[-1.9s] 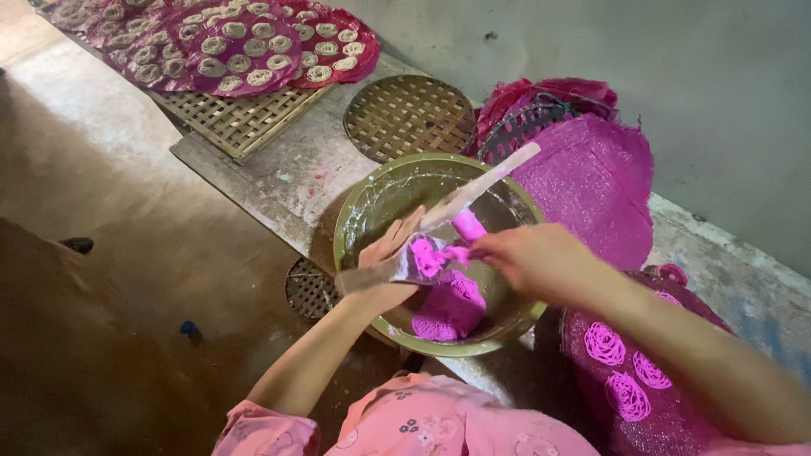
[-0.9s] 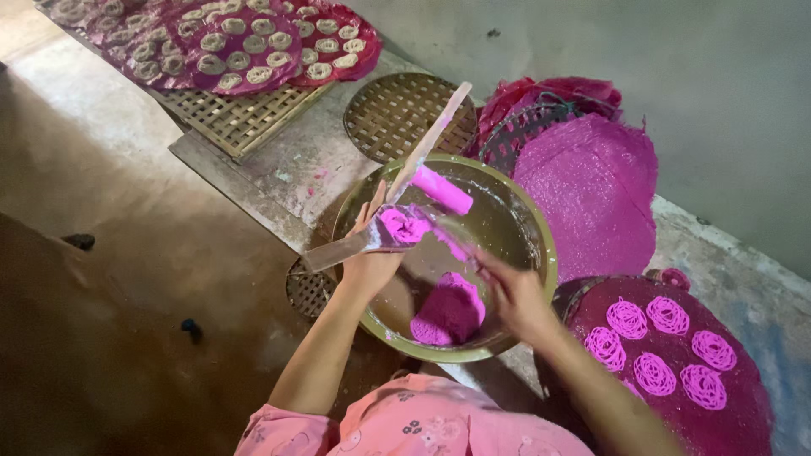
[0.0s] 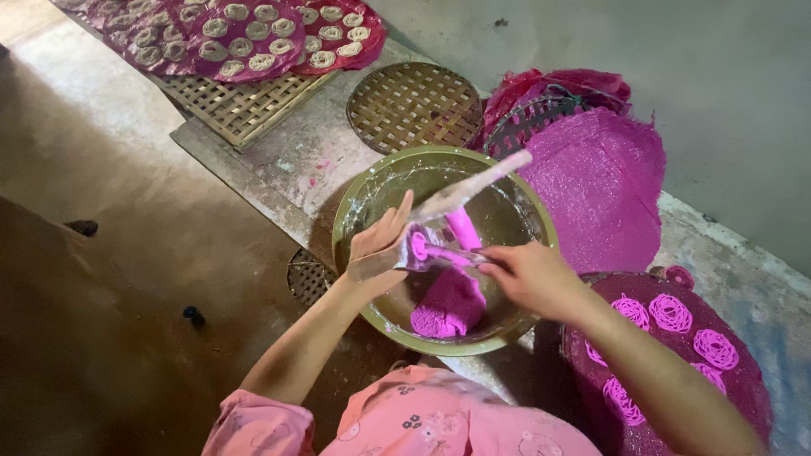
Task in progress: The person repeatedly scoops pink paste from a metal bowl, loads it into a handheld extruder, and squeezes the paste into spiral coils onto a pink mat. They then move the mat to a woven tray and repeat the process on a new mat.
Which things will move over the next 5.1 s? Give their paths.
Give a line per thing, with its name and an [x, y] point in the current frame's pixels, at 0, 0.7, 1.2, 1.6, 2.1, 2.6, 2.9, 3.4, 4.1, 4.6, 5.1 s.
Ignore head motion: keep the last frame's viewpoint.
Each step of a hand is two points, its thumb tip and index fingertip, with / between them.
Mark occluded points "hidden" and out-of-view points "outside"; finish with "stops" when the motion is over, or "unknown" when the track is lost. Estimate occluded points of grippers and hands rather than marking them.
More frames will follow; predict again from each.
wooden extruder half with barrel: [411, 251] [380, 245] [544, 357] [627, 401] outside [700, 433] [702, 430] [692, 411] [695, 412] [723, 409] [736, 448]
wooden extruder half with plunger: [454, 204] [444, 190] [681, 405] [720, 427] outside [748, 438] [748, 427] [729, 406] [738, 415] [771, 423] [779, 451]
thin flat spatula: [461, 256] [493, 314] stops
dark red round mat: [672, 355] [672, 355] [672, 355] [672, 355] [632, 364] [664, 373] stops
round woven bamboo tray: [565, 301] [565, 301] [565, 301] [565, 301] [643, 367] [653, 369] stops
left hand: [411, 240]/[408, 194] [412, 274]/[421, 257] [569, 394]/[571, 367] [638, 442]/[657, 406] [547, 362]/[538, 323] [665, 339]/[659, 298] [659, 293]/[685, 325] [639, 286]/[653, 315] [666, 338]/[677, 366] [674, 385]/[667, 353] [692, 319]/[708, 355]
right hand: [478, 268]/[472, 254] [485, 283]/[469, 259] [690, 427]/[733, 366] outside/[709, 381] outside outside outside [754, 445]/outside outside outside outside

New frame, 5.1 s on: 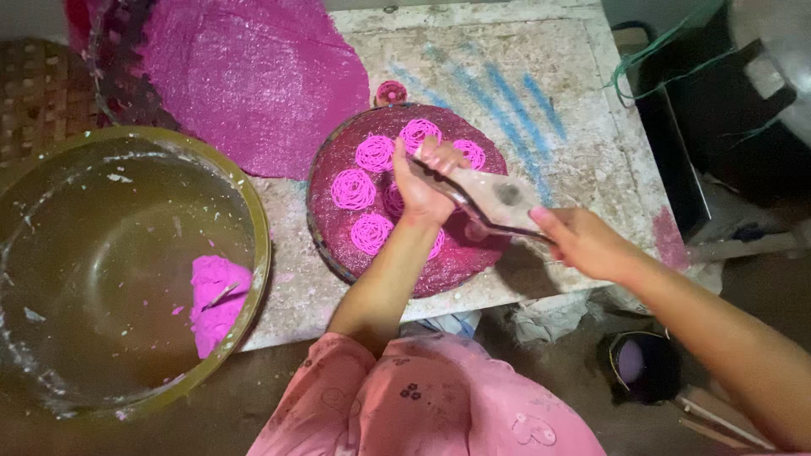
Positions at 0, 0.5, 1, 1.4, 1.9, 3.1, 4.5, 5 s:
wooden extruder half with barrel: [476, 220] [472, 219] [490, 210] [508, 185] [545, 230] [572, 235] stops
wooden extruder half with plunger: [499, 198] [494, 196] [515, 189] [539, 171] [560, 228] [561, 241] stops
dark red round mat: [408, 200] [408, 200] [408, 200] [408, 200] [408, 200] [422, 201] [545, 102] [557, 68]
left hand: [396, 138]/[421, 161] [396, 137]/[420, 159] [436, 141]/[478, 159] [459, 193]/[458, 171] [315, 255]/[318, 233] [321, 189]/[315, 171] [495, 35]/[484, 13] [406, 106]/[399, 83]
right hand: [536, 214]/[551, 251] [530, 213]/[535, 238] [553, 206]/[556, 231] [569, 199]/[565, 226] [567, 258]/[592, 266] [510, 209]/[519, 207] [646, 46]/[652, 51] [540, 47]/[545, 25]

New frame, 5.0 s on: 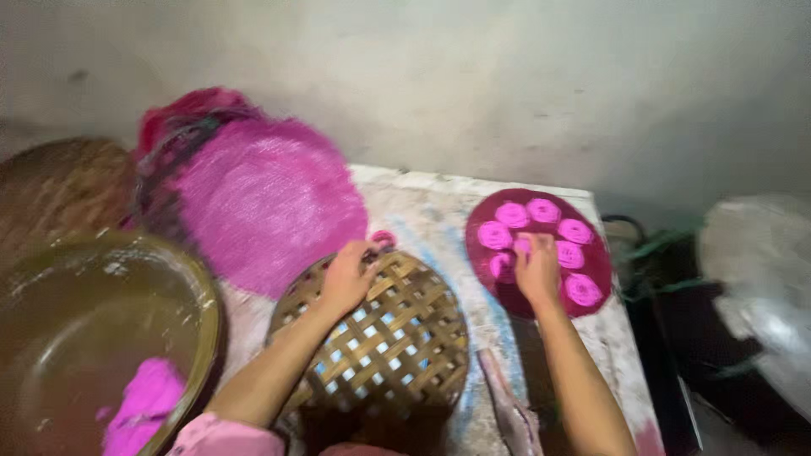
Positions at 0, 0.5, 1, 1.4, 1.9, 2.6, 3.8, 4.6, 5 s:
wooden extruder half with barrel: [527, 424] [527, 424] [527, 424] [527, 424] [527, 424] hidden outside [104, 404] outside
wooden extruder half with plunger: [509, 413] [509, 413] [509, 413] [509, 413] [509, 413] hidden outside outside outside
pink round mat: [272, 203] [267, 204] [215, 206] [303, 299] [335, 361] outside stops
round woven bamboo tray: [370, 348] [346, 353] stops
left hand: [384, 262]/[381, 241] [285, 407]/[254, 379] [271, 419]/[265, 385] [243, 368]/[273, 357] [302, 376]/[301, 353] outside/[69, 426] outside [53, 455]/[83, 430] outside
right hand: [514, 237]/[520, 220] [320, 208]/[338, 200] [250, 145]/[258, 120] [427, 290]/[439, 266] [452, 377]/[475, 350] [440, 329]/[465, 301] outside [39, 334]/outside outside

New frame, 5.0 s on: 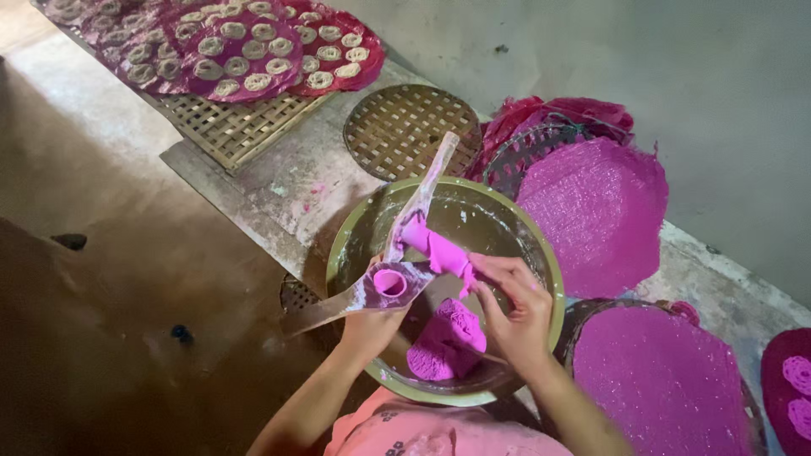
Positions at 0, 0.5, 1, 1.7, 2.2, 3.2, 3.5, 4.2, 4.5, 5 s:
wooden extruder half with barrel: [384, 286] [391, 291] [386, 296] [358, 321] [363, 324] [386, 310] [412, 293] [370, 272] [377, 259] [381, 270]
wooden extruder half with plunger: [418, 228] [411, 228] [414, 236] [366, 252] [371, 254] [439, 246] [456, 254] [399, 220] [405, 204] [428, 218]
thin flat spatula: [488, 357] [488, 357] [488, 340] [489, 320] [474, 309] [476, 303] [449, 296] [442, 269] [417, 309] [444, 291]
left hand: [414, 291]/[402, 265] [416, 296]/[398, 249] [419, 298]/[403, 258] [388, 300]/[352, 265] [395, 299]/[358, 265] [419, 315]/[405, 254] [441, 309]/[442, 271] [402, 282]/[391, 247] [403, 270]/[394, 228] [402, 268]/[389, 217]
right hand: [476, 284]/[475, 261] [468, 285]/[444, 256] [442, 312]/[401, 291] [515, 333]/[510, 327] [505, 320]/[503, 321] [510, 311]/[492, 316] [482, 305]/[476, 296] [510, 309]/[485, 276] [460, 326]/[445, 290] [474, 311]/[461, 296]

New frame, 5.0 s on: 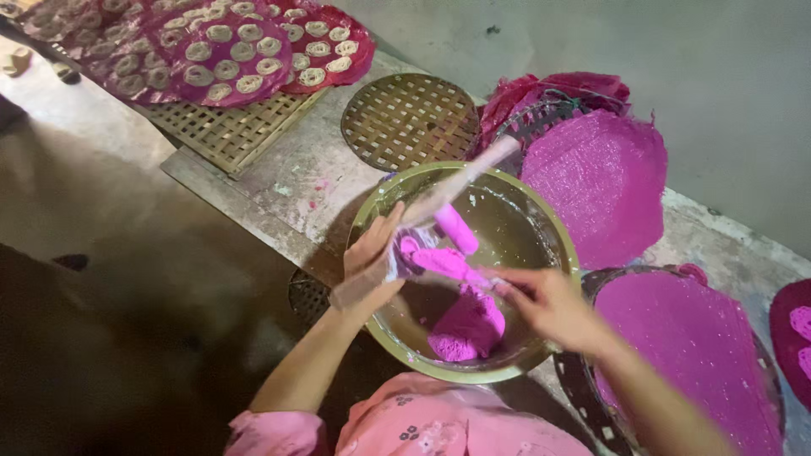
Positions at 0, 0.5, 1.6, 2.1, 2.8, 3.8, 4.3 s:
wooden extruder half with barrel: [399, 257] [400, 266] [403, 243] [407, 246] outside [685, 436] [689, 410]
wooden extruder half with plunger: [441, 203] [450, 232] [429, 182] [465, 191] outside outside [750, 422]
thin flat spatula: [463, 272] [458, 278] [461, 249] [469, 324] stops
left hand: [416, 255]/[400, 205] [429, 282]/[438, 245] [416, 248]/[407, 208] [430, 271]/[433, 265] outside/[749, 453] outside [716, 450]/[715, 418]
right hand: [494, 289]/[479, 276] [525, 310]/[513, 289] [478, 272]/[474, 249] [512, 310]/[503, 271] outside outside outside/[734, 428]

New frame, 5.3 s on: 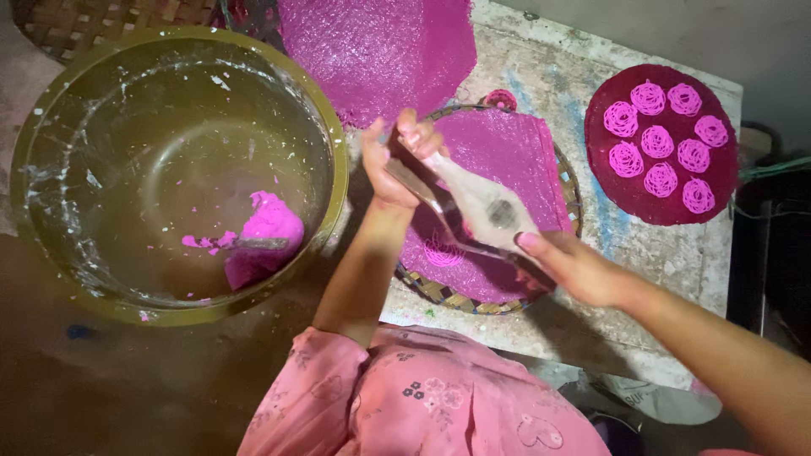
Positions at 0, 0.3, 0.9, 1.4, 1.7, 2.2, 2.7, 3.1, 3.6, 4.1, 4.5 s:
wooden extruder half with barrel: [463, 238] [471, 233] [475, 209] [467, 226] [444, 195] [446, 190] [451, 168] [470, 143] [454, 137] [452, 135] [464, 120]
wooden extruder half with plunger: [492, 210] [503, 207] [508, 194] [503, 196] [463, 166] [467, 162] [477, 147] [498, 130] [474, 111] [473, 110] [488, 99]
left hand: [377, 124]/[400, 137] [388, 123]/[412, 133] [430, 196]/[435, 181] [367, 111]/[421, 112] [336, 95]/[374, 111] [344, 97]/[376, 113] [404, 119]/[437, 143] [412, 149]/[402, 124] [354, 27]/[391, 52] [356, 28]/[391, 54] [392, 28]/[443, 41]
right hand: [527, 234]/[520, 274] [536, 232]/[536, 272] [542, 221]/[526, 243] [538, 210]/[505, 235] [498, 181]/[499, 215] [498, 176]/[507, 214] [508, 161]/[506, 185] [529, 151]/[513, 169] [503, 126]/[506, 158] [503, 126]/[501, 156] [520, 113]/[518, 139]

